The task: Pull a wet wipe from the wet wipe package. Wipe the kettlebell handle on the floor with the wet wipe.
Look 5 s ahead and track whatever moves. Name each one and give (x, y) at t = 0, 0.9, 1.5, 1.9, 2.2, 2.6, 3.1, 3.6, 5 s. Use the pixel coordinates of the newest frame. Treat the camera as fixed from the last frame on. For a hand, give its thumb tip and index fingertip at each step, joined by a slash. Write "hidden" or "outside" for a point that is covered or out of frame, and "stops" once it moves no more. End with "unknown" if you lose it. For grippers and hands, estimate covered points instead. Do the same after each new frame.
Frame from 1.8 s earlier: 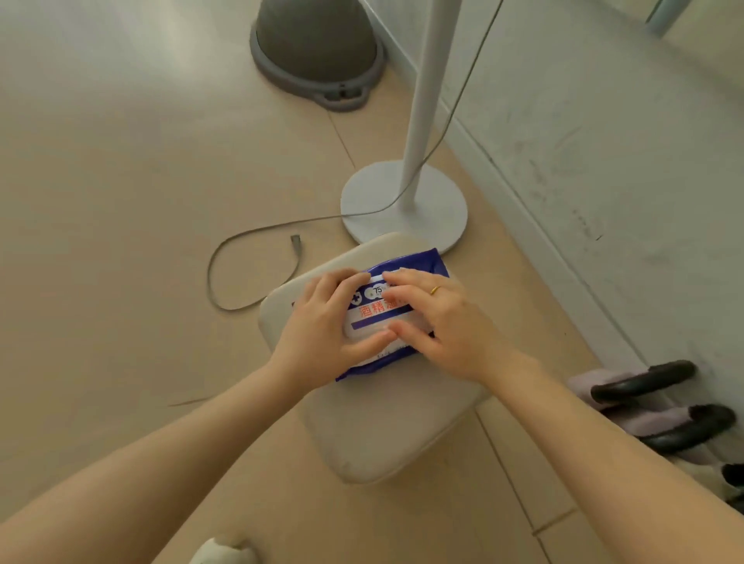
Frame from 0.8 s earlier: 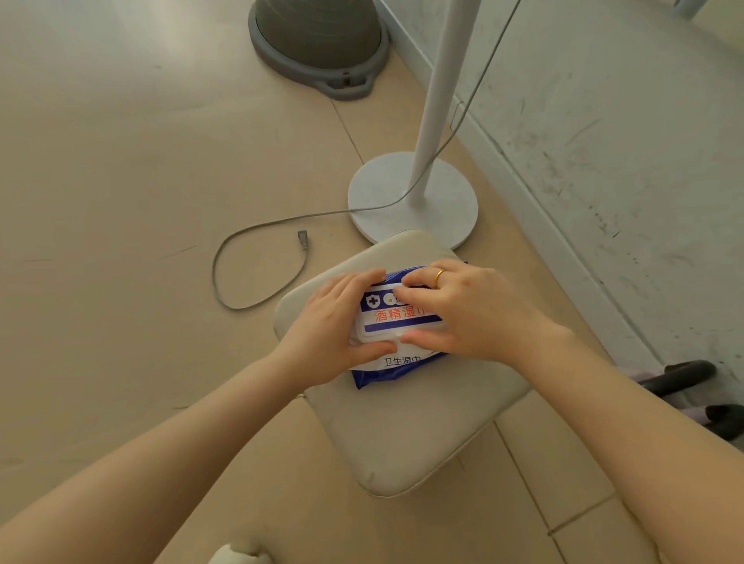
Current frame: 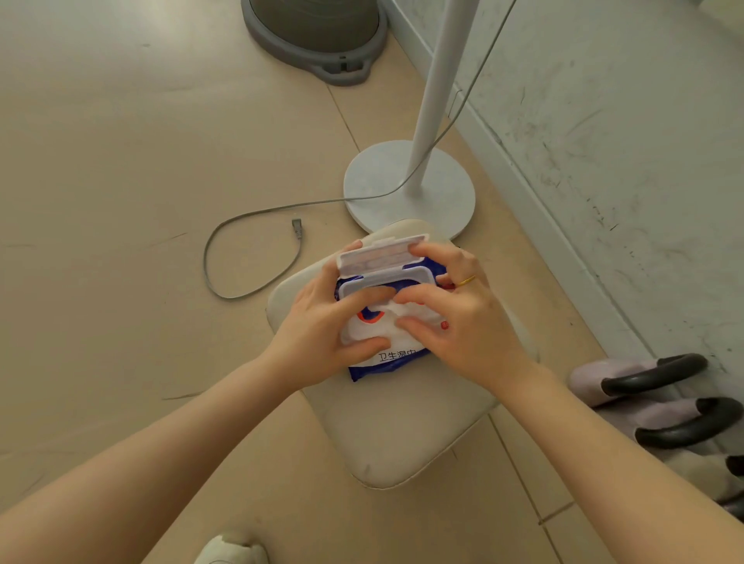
blue and white wet wipe package: (393, 316) (393, 297) (393, 297) (374, 310) (336, 303) (344, 287) (437, 291) (424, 304) hidden
white wet wipe: hidden (492, 310) (506, 336) (575, 373) (481, 353) (426, 337) (519, 348) (568, 373) (732, 360)
left hand: (389, 333)/(393, 283) (380, 319)/(387, 290) (422, 331)/(431, 294) (559, 310)/(545, 250) (362, 285)/(350, 281) (356, 321)/(346, 246) (440, 328)/(425, 236) (577, 359)/(545, 296) (631, 388)/(632, 373)
right hand: (397, 310)/(399, 296) (521, 263)/(513, 267) (509, 269)/(531, 292) (600, 332)/(586, 339) (494, 311)/(490, 317) (397, 261)/(391, 285) (496, 276)/(499, 299) (570, 340)/(570, 341) (712, 371)/(707, 377)

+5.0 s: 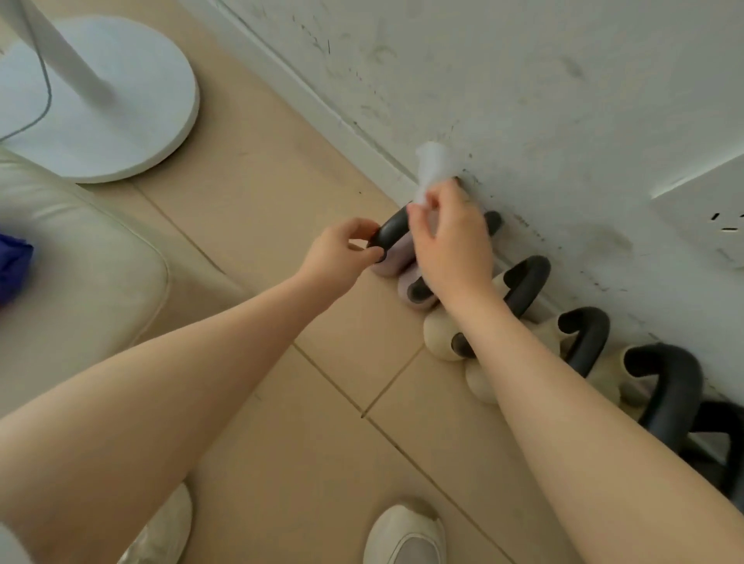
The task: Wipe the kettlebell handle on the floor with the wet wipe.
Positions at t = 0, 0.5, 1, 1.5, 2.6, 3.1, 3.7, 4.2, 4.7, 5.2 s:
white wet wipe: (432, 172) (387, 222) (366, 228) (375, 229) (395, 201) (422, 197) (449, 188) (454, 181) (394, 214) (385, 206)
pink kettlebell with black handle: (398, 237) (394, 234) (411, 220) (390, 237) (395, 232) (394, 229) (409, 219) (416, 213) (396, 235) (382, 231)
left hand: (376, 249)/(381, 230) (381, 245)/(380, 234) (333, 256)/(336, 225) (381, 258)/(374, 244) (375, 249)/(372, 239) (392, 223)/(396, 222) (393, 228)/(406, 200) (420, 216)/(406, 208) (399, 253)/(388, 243) (373, 256)/(366, 244)
right hand: (414, 196)/(421, 204) (413, 232)/(400, 223) (392, 243)/(382, 232) (406, 232)/(406, 229) (419, 225)/(416, 170) (408, 219)/(429, 205) (465, 188)/(423, 187) (443, 187)/(434, 195) (406, 197)/(409, 204) (415, 175)/(406, 175)

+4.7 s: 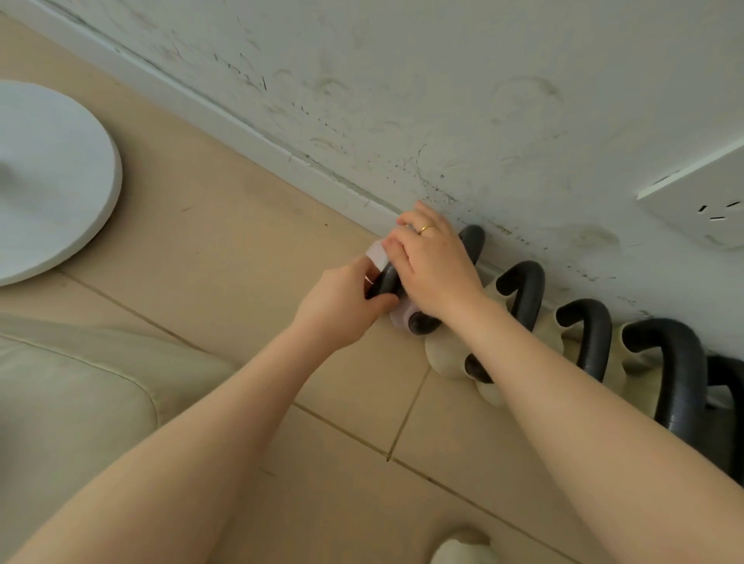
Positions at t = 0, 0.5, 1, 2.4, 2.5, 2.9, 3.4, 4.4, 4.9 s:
white wet wipe: (379, 251) (368, 246) (378, 229) (415, 214) (415, 215) (417, 261) (442, 317) (444, 299) (426, 300)
pink kettlebell with black handle: (388, 274) (374, 274) (379, 268) (392, 255) (392, 255) (410, 244) (416, 257) stops
pink kettlebell with black handle: (428, 302) (428, 302) (428, 302) (428, 302) (428, 302) (428, 302) (428, 302) (428, 302) (448, 283)
left hand: (396, 294)/(382, 284) (371, 303)/(358, 291) (374, 298)/(368, 283) (401, 251)/(389, 253) (403, 250)/(387, 252) (391, 254)/(398, 271) (429, 279)/(425, 283) (405, 306)/(424, 297) (432, 312)/(424, 299)
right hand: (390, 233)/(391, 236) (395, 210)/(381, 207) (411, 205)/(390, 214) (411, 232)/(397, 234) (416, 238)/(399, 244) (412, 263)/(418, 257) (433, 278)/(429, 275) (468, 297)/(433, 270) (466, 293)/(456, 301)

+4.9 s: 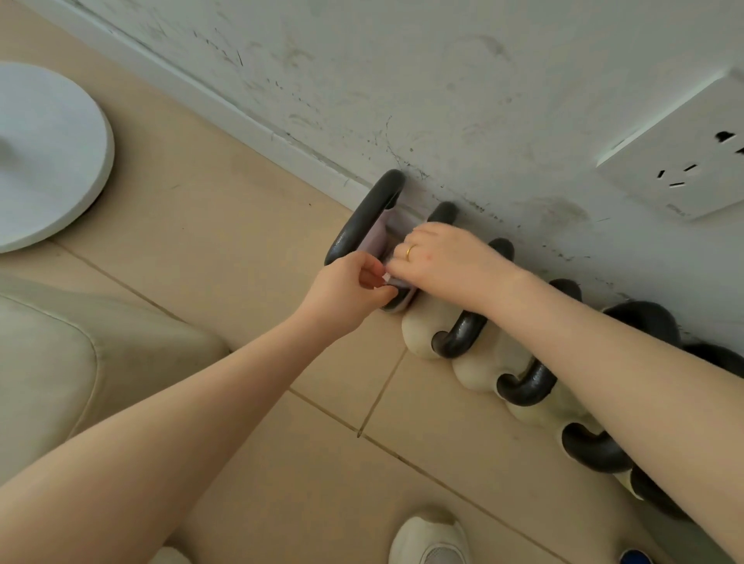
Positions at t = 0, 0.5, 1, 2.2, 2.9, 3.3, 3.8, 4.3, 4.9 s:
white wet wipe: (393, 277) (408, 245) (393, 249) (373, 242) (386, 245) (427, 242) (422, 241) (404, 250) (418, 227)
pink kettlebell with black handle: (413, 258) (412, 263) (392, 275) (365, 283) (400, 269) (415, 262) (407, 263) (409, 257) (407, 263)
left hand: (394, 286)/(387, 273) (424, 271)/(400, 286) (387, 301)/(376, 310) (354, 314)/(359, 309) (402, 284)/(382, 301) (406, 274)/(396, 246) (398, 248)/(419, 231) (378, 265)/(401, 264) (359, 233)/(386, 239)
right hand: (434, 270)/(423, 277) (433, 242)/(423, 243) (403, 239)/(399, 240) (383, 239)/(373, 236) (411, 255)/(397, 215) (463, 257)/(449, 241) (439, 235)/(419, 235) (416, 245)/(407, 259) (434, 199)/(424, 227)

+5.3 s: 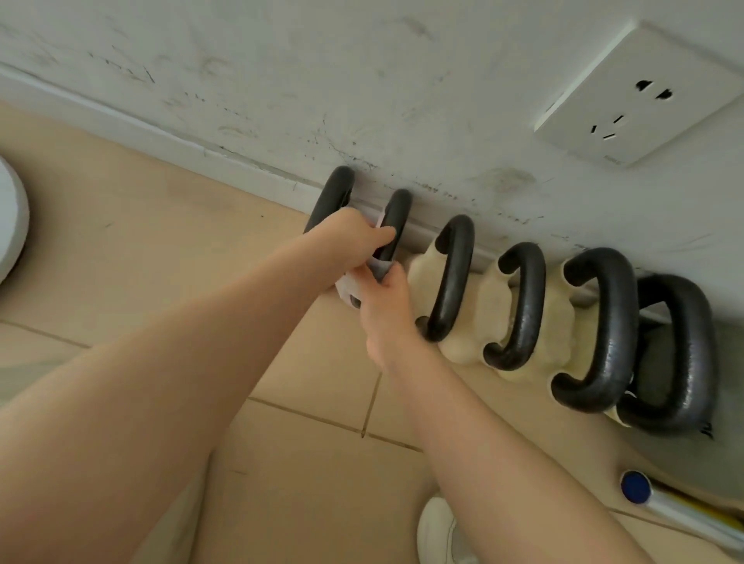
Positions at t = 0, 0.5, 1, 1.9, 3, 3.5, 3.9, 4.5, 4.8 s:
white wet wipe: (363, 277) (360, 275) (351, 286) (390, 197) (373, 236) (464, 236) (463, 283) (437, 297) (438, 272)
pink kettlebell with black handle: (386, 242) (383, 242) (379, 249) (379, 255) (372, 259) (385, 252) (394, 240) stops
cream kettlebell with black handle: (442, 279) (442, 279) (442, 279) (442, 279) (442, 279) (442, 279) (442, 279) (451, 296) (442, 295)
left hand: (393, 227)/(382, 255) (399, 233)/(379, 249) (370, 236)/(375, 251) (400, 253)/(388, 269) (377, 270)/(378, 280) (377, 277)/(372, 251) (443, 265)/(459, 273) (411, 255)/(427, 268) (403, 259)/(419, 275)
right hand: (352, 261)/(373, 252) (362, 241)/(368, 237) (344, 286)/(376, 259) (399, 184)/(393, 202) (363, 236)/(377, 242) (481, 229)/(460, 214) (525, 250)/(455, 257) (441, 275)/(431, 288) (449, 238)/(440, 254)

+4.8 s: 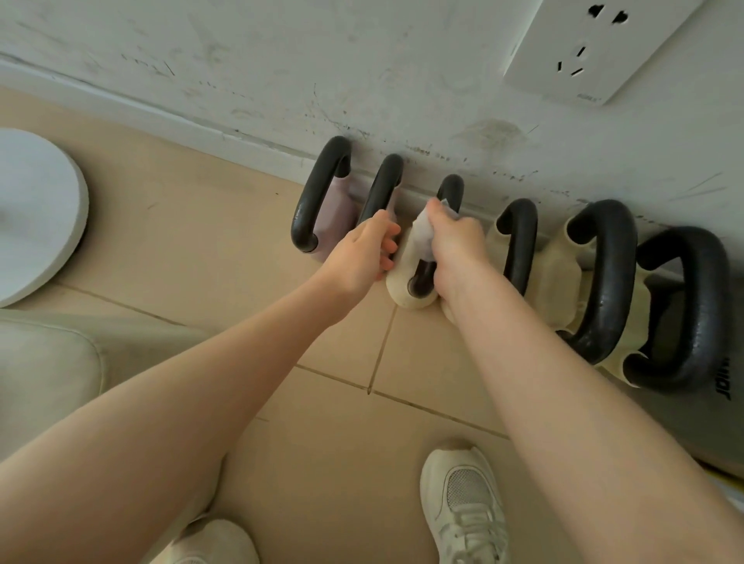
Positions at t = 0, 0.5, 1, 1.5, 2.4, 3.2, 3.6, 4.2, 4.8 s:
white wet wipe: (428, 230) (423, 245) (415, 276) (412, 288) (433, 248) (420, 245) (428, 231) (439, 212) (433, 206)
left hand: (383, 214)/(404, 232) (397, 216)/(419, 231) (451, 221)/(440, 243) (450, 221)/(440, 241) (385, 192)/(412, 226) (379, 199)/(411, 236) (413, 233)/(425, 235) (448, 263)/(434, 258) (438, 284)/(431, 274)
right hand: (434, 195)/(431, 214) (425, 216)/(421, 231) (409, 246)/(405, 254) (389, 284)/(412, 259) (392, 296)/(405, 254) (420, 261)/(426, 246) (422, 200)/(423, 210) (427, 177)/(431, 202) (434, 175)/(422, 196)

